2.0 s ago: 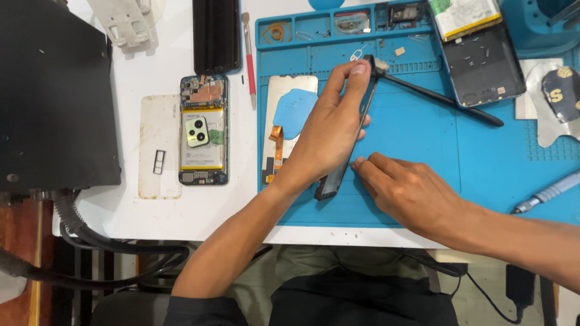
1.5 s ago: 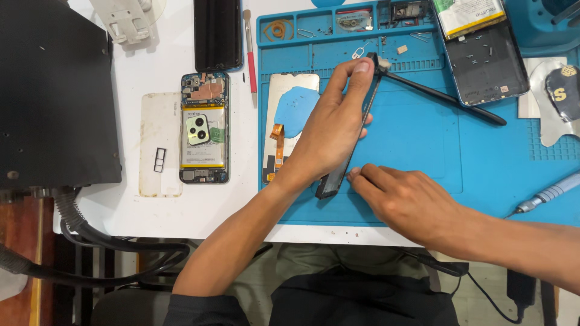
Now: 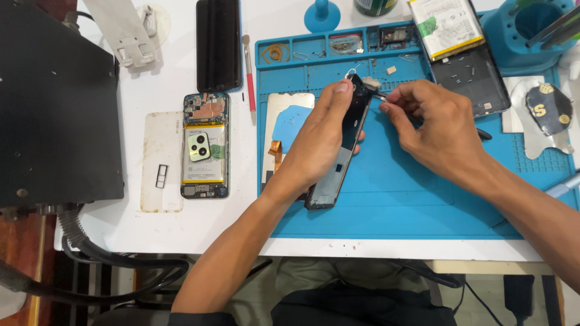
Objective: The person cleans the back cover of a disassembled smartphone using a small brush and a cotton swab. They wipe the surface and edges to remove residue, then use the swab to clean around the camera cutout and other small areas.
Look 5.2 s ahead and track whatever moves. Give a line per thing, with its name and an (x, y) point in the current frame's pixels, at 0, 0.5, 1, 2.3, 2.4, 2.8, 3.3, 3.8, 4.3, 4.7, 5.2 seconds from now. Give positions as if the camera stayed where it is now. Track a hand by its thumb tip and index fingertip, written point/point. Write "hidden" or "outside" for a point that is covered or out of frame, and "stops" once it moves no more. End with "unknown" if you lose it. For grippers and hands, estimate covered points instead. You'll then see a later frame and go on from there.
small thin cleaning stick: (381, 98) (380, 97) (380, 96) (371, 112) (373, 107) (371, 105) (371, 106) (370, 105) (376, 98) (377, 96) (371, 105)
right hand: (385, 107)/(393, 97) (384, 106)/(392, 96) (382, 107)/(392, 96) (378, 121)/(387, 122) (381, 117)/(392, 119) (378, 114)/(392, 113) (376, 114)/(390, 111) (375, 114)/(390, 112) (379, 108)/(391, 101) (380, 104)/(392, 103) (373, 112)/(386, 114)

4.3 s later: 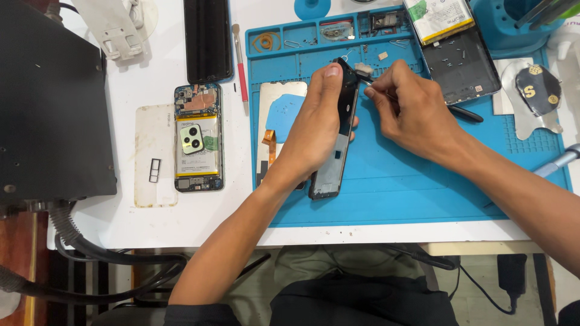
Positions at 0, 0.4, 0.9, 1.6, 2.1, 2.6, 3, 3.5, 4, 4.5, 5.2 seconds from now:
small thin cleaning stick: (368, 84) (369, 82) (364, 91) (370, 87) (370, 83) (369, 84) (367, 87) (364, 95) (359, 117) (363, 103) (369, 83)
right hand: (372, 94)/(383, 87) (372, 90)/(385, 89) (365, 98)/(378, 99) (372, 97)/(385, 96) (372, 95)/(387, 91) (372, 94)/(387, 91) (369, 97)/(383, 98) (367, 105)/(380, 107) (361, 126)/(373, 129) (358, 151)/(369, 152) (375, 89)/(379, 83)

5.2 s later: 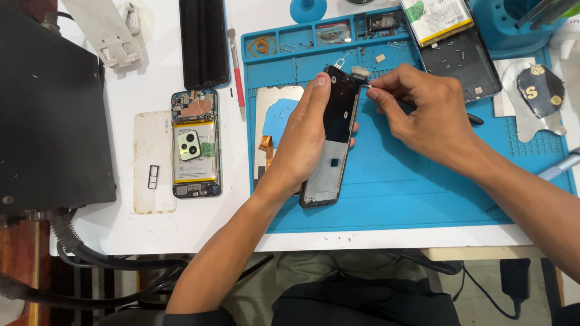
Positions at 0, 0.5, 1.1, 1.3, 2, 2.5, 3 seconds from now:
black and grey phone frame: (332, 139) (331, 138) (323, 130) (321, 124) (320, 120) stops
small thin cleaning stick: (366, 86) (357, 120) (346, 160) (346, 168) hidden hidden hidden
left hand: (321, 77)/(344, 79) (318, 77)/(347, 86) (296, 72)/(334, 83) (287, 70)/(334, 75) (282, 67)/(335, 70) (280, 67)/(334, 71) (282, 66)/(329, 67)
right hand: (372, 93)/(376, 86) (368, 106)/(372, 102) (353, 172)/(362, 166) (356, 182)/(362, 175) (363, 179)/(365, 168) (367, 185)/(370, 174) (361, 187)/(361, 178)

